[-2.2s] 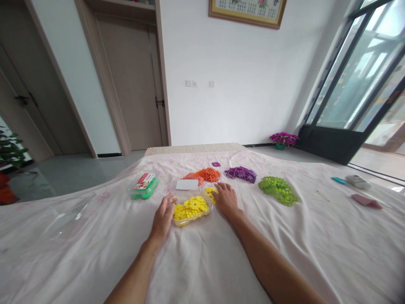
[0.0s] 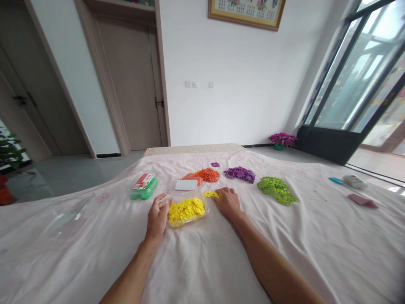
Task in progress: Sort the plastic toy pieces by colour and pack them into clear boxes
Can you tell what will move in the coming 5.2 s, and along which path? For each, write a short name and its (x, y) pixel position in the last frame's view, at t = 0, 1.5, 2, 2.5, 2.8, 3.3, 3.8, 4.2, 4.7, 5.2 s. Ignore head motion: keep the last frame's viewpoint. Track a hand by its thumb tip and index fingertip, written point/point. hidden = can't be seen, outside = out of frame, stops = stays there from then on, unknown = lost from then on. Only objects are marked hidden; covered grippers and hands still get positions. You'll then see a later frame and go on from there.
bunch of yellow toy pieces: (211, 194) (201, 200) (200, 202) (200, 202) (199, 201) (188, 206) (190, 207) (190, 207) (191, 207) hidden
right hand: (214, 197)/(215, 193) (206, 189)/(209, 200) (203, 192)/(205, 202) (202, 192)/(207, 201) (201, 192)/(205, 203) (193, 199)/(195, 210) (193, 199)/(197, 211) (193, 199)/(197, 211) (193, 200)/(196, 211) (220, 192)/(218, 189)

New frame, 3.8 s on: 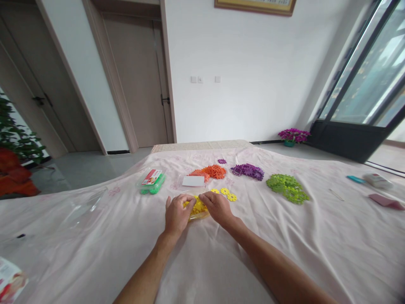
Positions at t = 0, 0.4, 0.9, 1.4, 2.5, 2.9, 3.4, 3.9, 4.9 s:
few yellow snowflake pieces: (229, 195) (229, 195) (229, 195) (226, 191) (232, 192) (228, 195) (228, 197) (215, 195) hidden
left hand: (194, 200)/(196, 203) (194, 200)/(196, 201) (195, 200)/(196, 203) (186, 200)/(190, 198) (176, 195)/(175, 192) stops
right hand: (200, 195)/(204, 207) (201, 195)/(205, 207) (201, 196)/(203, 207) (227, 189)/(226, 186) (235, 185)/(234, 191) (231, 193)/(232, 195) (229, 195)/(232, 195) (212, 187)/(212, 190) (220, 185)/(216, 183)

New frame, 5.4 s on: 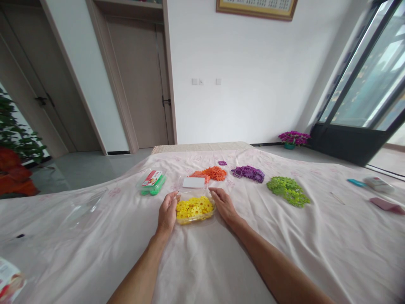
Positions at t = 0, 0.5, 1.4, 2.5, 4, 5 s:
clear lid with red and white label: (194, 182) (194, 182) (198, 180) (215, 161) (238, 157) (195, 197)
right hand: (213, 192)/(209, 189) (213, 194)/(211, 191) (210, 186)/(213, 189) (232, 163)/(231, 162) (240, 154)/(236, 156) (210, 189)/(209, 191)

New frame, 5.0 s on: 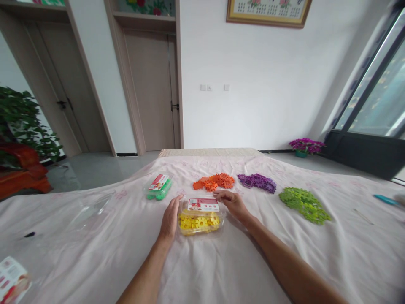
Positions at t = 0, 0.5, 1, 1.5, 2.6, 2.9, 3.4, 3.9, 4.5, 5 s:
clear box of yellow pieces: (200, 222) (200, 221) (201, 222) (200, 221) (174, 205) (174, 201) (178, 189) (182, 183) stops
clear lid with red and white label: (202, 205) (200, 212) (201, 212) (201, 213) (173, 196) (173, 194) (178, 183) (183, 177) stops
left hand: (177, 200)/(183, 197) (183, 204)/(183, 200) (183, 215)/(176, 222) (184, 224)/(176, 233) (155, 206)/(151, 213) (164, 203)/(162, 210) (177, 194)/(179, 199) (180, 202)/(181, 195) (115, 212)/(110, 197) (86, 220)/(95, 208)

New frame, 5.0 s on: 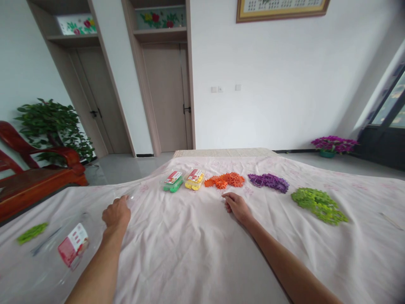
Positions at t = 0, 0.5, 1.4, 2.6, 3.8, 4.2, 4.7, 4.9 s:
empty clear plastic box: (123, 203) (154, 202) (211, 212) (199, 202) (192, 195) (185, 193) stops
clear lid with white-backed label: hidden hidden (217, 201) (225, 185) (228, 179) (233, 174) (220, 177) (220, 180)
pile of orange toy pieces: (226, 181) (226, 181) (226, 181) (226, 181) (228, 185) (233, 197) stops
left hand: (122, 205)/(128, 197) (155, 207)/(159, 198) (216, 216)/(219, 207) (205, 210)/(205, 208) (197, 204)/(198, 204) (188, 201)/(188, 201) (183, 200)/(183, 199) (183, 200)/(183, 199)
right hand: (226, 198)/(223, 197) (227, 198)/(223, 197) (231, 194)/(224, 188) (241, 192)/(238, 192) (245, 176)/(240, 177) (248, 172)/(242, 173) (230, 175)/(224, 175) (230, 177)/(224, 178)

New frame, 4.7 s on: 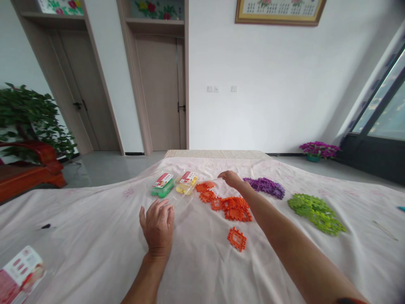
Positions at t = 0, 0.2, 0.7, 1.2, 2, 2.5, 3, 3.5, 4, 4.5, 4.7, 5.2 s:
empty clear plastic box: (173, 201) (174, 202) (187, 214) (189, 214) (182, 221) (183, 218) (187, 219) (191, 218) stops
clear lid with white-backed label: (215, 181) (214, 184) (230, 183) (239, 194) (220, 218) (258, 197) (264, 207) stops
pile of orange toy pieces: (228, 203) (227, 205) (228, 215) (231, 221) stops
orange square toy piece: hidden hidden hidden hidden hidden hidden hidden (228, 204) (222, 190) (202, 214) (202, 215) (199, 218)
left hand: (172, 209)/(172, 208) (172, 209)/(172, 208) (186, 217)/(188, 216) (185, 215)/(188, 213) (170, 214)/(171, 213) (169, 211)/(171, 205) (172, 213)/(175, 203) (175, 211)/(177, 201) stops
right hand: (225, 179)/(219, 178) (225, 182)/(219, 182) (245, 184)/(238, 183) (256, 196)/(248, 194) (237, 228)/(228, 220) (271, 206)/(267, 198) (280, 211)/(278, 205) (232, 208)/(230, 201) (229, 188)/(226, 187) (206, 207)/(202, 207) (206, 206)/(201, 207) (228, 210)/(227, 204)

